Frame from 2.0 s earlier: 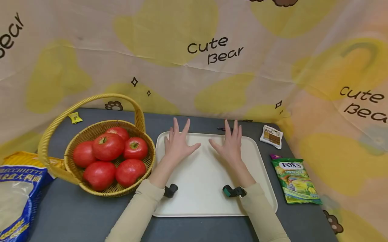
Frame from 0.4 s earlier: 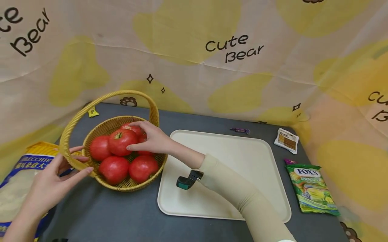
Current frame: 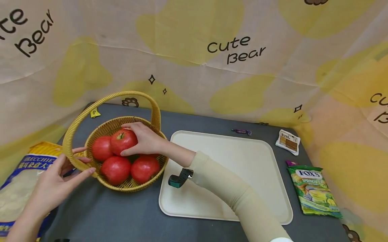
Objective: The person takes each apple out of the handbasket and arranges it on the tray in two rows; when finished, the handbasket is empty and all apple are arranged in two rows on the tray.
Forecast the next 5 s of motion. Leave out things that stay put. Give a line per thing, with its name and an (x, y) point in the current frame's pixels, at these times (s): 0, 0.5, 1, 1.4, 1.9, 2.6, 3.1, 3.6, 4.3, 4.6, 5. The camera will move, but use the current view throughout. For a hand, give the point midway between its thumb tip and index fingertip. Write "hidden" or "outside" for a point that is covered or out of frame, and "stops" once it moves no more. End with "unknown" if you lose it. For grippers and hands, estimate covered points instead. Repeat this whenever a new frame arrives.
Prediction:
red apple: (124, 142) (124, 143) (149, 138) (183, 135) (192, 142) (192, 142) (196, 140) stops
red apple: (145, 169) (145, 169) (145, 169) (145, 169) (145, 169) (145, 169) (145, 169) (145, 168) (147, 166) (161, 153) (201, 145)
right hand: (119, 139) (119, 142) (145, 137) (178, 135) (188, 141) (187, 139) (158, 149) (142, 165) (142, 164) (160, 147) (202, 138)

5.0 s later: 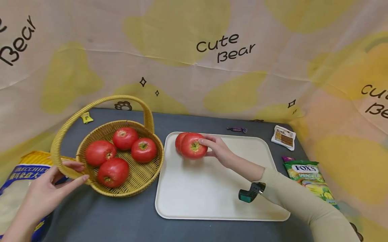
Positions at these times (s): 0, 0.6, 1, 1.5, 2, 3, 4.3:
red apple: (194, 146) (222, 148) stops
red apple: (144, 150) (144, 150) (144, 150) (144, 150) (144, 150) (139, 151) (140, 159)
right hand: (196, 139) (225, 142) (223, 142) (226, 138) (211, 127) (136, 147) (136, 158)

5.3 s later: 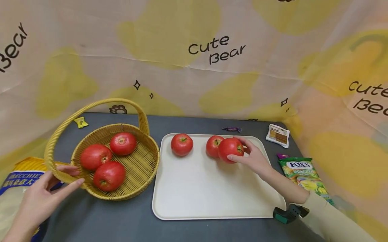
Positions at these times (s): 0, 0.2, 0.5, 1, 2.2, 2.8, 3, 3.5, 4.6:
red apple: (230, 150) (244, 149) (251, 148) (248, 149) stops
red apple: (109, 176) (109, 176) (109, 176) (109, 176) (109, 176) (109, 176) (109, 176) (107, 176) (166, 167)
right hand: (229, 147) (243, 145) (248, 144) (246, 145) (191, 144) (132, 160) (116, 168) (99, 176) (165, 160)

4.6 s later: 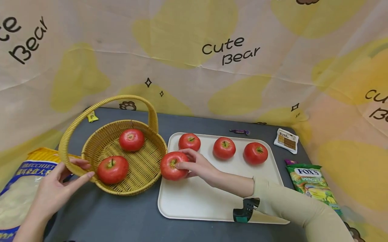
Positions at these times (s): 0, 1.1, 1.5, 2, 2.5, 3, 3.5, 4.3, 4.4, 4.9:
red apple: (175, 166) (184, 186) stops
red apple: (113, 169) (113, 169) (113, 169) (113, 169) (109, 169) (108, 169) (124, 162) (182, 159) (193, 160) (225, 171)
right hand: (173, 159) (183, 176) (177, 164) (135, 154) (108, 162) (105, 169) (121, 161) (175, 154) (186, 155) (215, 168)

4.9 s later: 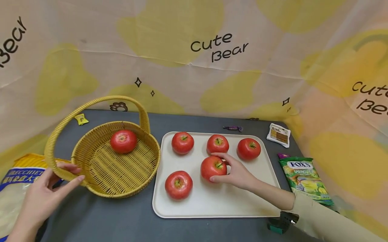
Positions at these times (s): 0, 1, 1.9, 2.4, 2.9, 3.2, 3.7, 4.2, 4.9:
red apple: (213, 169) (220, 182) (215, 183) stops
red apple: (123, 141) (123, 141) (123, 141) (123, 141) (120, 141) (120, 142) (119, 142) (141, 146) (217, 154)
right hand: (209, 166) (213, 177) (163, 154) (129, 144) (113, 139) (113, 142) (114, 144) (136, 144) (218, 150)

